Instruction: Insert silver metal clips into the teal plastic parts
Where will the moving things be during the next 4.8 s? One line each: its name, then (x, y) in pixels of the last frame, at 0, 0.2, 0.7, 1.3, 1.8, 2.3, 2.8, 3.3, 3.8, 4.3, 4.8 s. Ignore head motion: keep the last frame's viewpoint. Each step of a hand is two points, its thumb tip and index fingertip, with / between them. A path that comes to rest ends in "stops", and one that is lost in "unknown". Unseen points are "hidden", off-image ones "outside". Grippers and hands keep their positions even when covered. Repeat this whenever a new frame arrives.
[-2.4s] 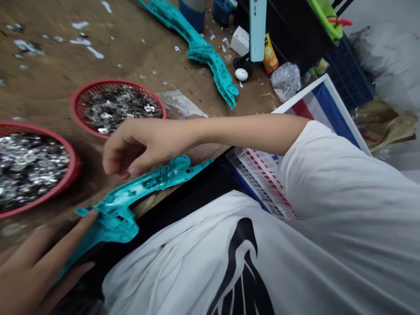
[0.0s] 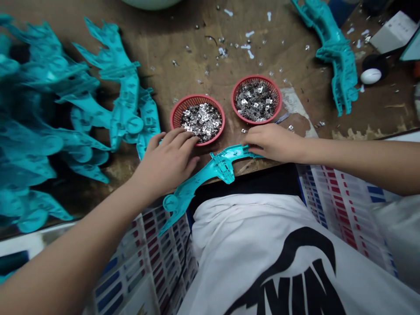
small silver metal clip: hidden hidden hidden (185, 132) (230, 181) (234, 178) (237, 182) (237, 181) (236, 183) (238, 184) (242, 183)
left hand: (196, 152)/(196, 140) (196, 153)/(195, 137) (194, 145)/(196, 129) (183, 134)/(183, 131) (224, 178)/(230, 181) (235, 177)/(233, 182) (238, 183)/(237, 183) (238, 182)/(236, 184) (243, 182)/(220, 176) (237, 185)/(232, 186) (236, 189)/(243, 191)
right hand: (248, 148)/(243, 149) (250, 150)/(249, 154) (248, 155)/(249, 154) (249, 156)/(248, 156) (235, 184)/(232, 185) (237, 178)/(235, 184) (242, 176)/(238, 184) (242, 175)/(237, 183) (241, 179)/(239, 187) (244, 181)/(244, 189) (247, 182)/(246, 189)

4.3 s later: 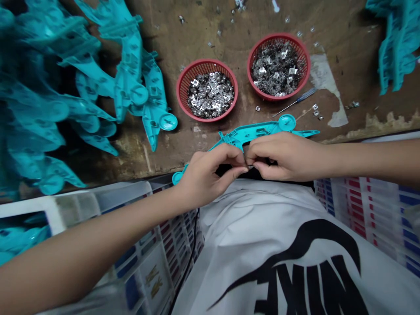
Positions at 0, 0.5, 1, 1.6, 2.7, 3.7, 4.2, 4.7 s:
left hand: (247, 168)/(242, 169) (245, 172)/(253, 175) (242, 172)/(251, 180) (236, 174)/(248, 179) (229, 170)/(235, 176) (221, 167)/(229, 170) (223, 158)/(228, 164) (221, 156)/(228, 161)
right hand: (256, 164)/(255, 172) (258, 165)/(256, 173) (256, 167)/(254, 173) (257, 162)/(266, 158) (258, 128)/(254, 134) (267, 113)/(263, 119) (309, 96)/(297, 98) (278, 126)/(273, 125)

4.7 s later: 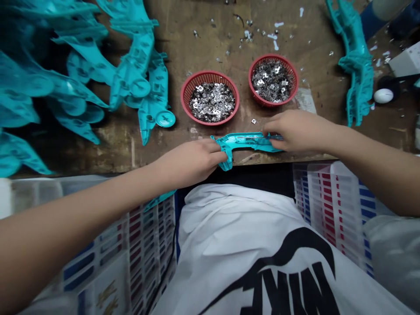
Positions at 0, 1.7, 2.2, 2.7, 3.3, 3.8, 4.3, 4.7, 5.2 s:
teal plastic part: (227, 145) (232, 145) (233, 145) (232, 142) (236, 142) stops
thin metal tool: hidden hidden hidden hidden hidden (279, 108) (263, 129) (264, 123) (269, 125)
left hand: (214, 160)/(219, 166) (226, 159)/(228, 161) (227, 158)/(230, 162) (225, 157)/(232, 161) (226, 156)/(233, 156) (226, 158)/(233, 159) (225, 157)/(232, 158) (223, 158)/(234, 160) (223, 159)/(232, 163)
right hand: (269, 139)/(265, 138) (266, 138)/(251, 141) unknown

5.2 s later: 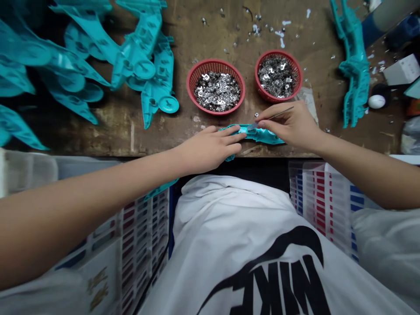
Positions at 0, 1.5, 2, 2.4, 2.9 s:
thin metal tool: (272, 117) (265, 105) (264, 107) (276, 106) (276, 106)
left hand: (223, 151)/(232, 156) (220, 149)/(234, 153) (224, 148)/(232, 152) (238, 148)/(241, 152) (253, 160)/(234, 150)
right hand: (254, 123)/(251, 122) (264, 114)/(269, 118) (265, 122)/(266, 118) (248, 146)/(244, 138) (242, 164)/(243, 163)

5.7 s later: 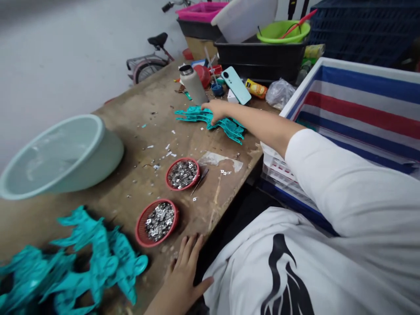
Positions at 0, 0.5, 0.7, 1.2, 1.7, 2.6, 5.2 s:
right hand: (211, 125)/(202, 110) (218, 129)/(209, 116) (213, 127)/(207, 116) (211, 128)/(203, 116) (210, 130)/(201, 117) (211, 130)/(205, 119) (203, 126)/(192, 116)

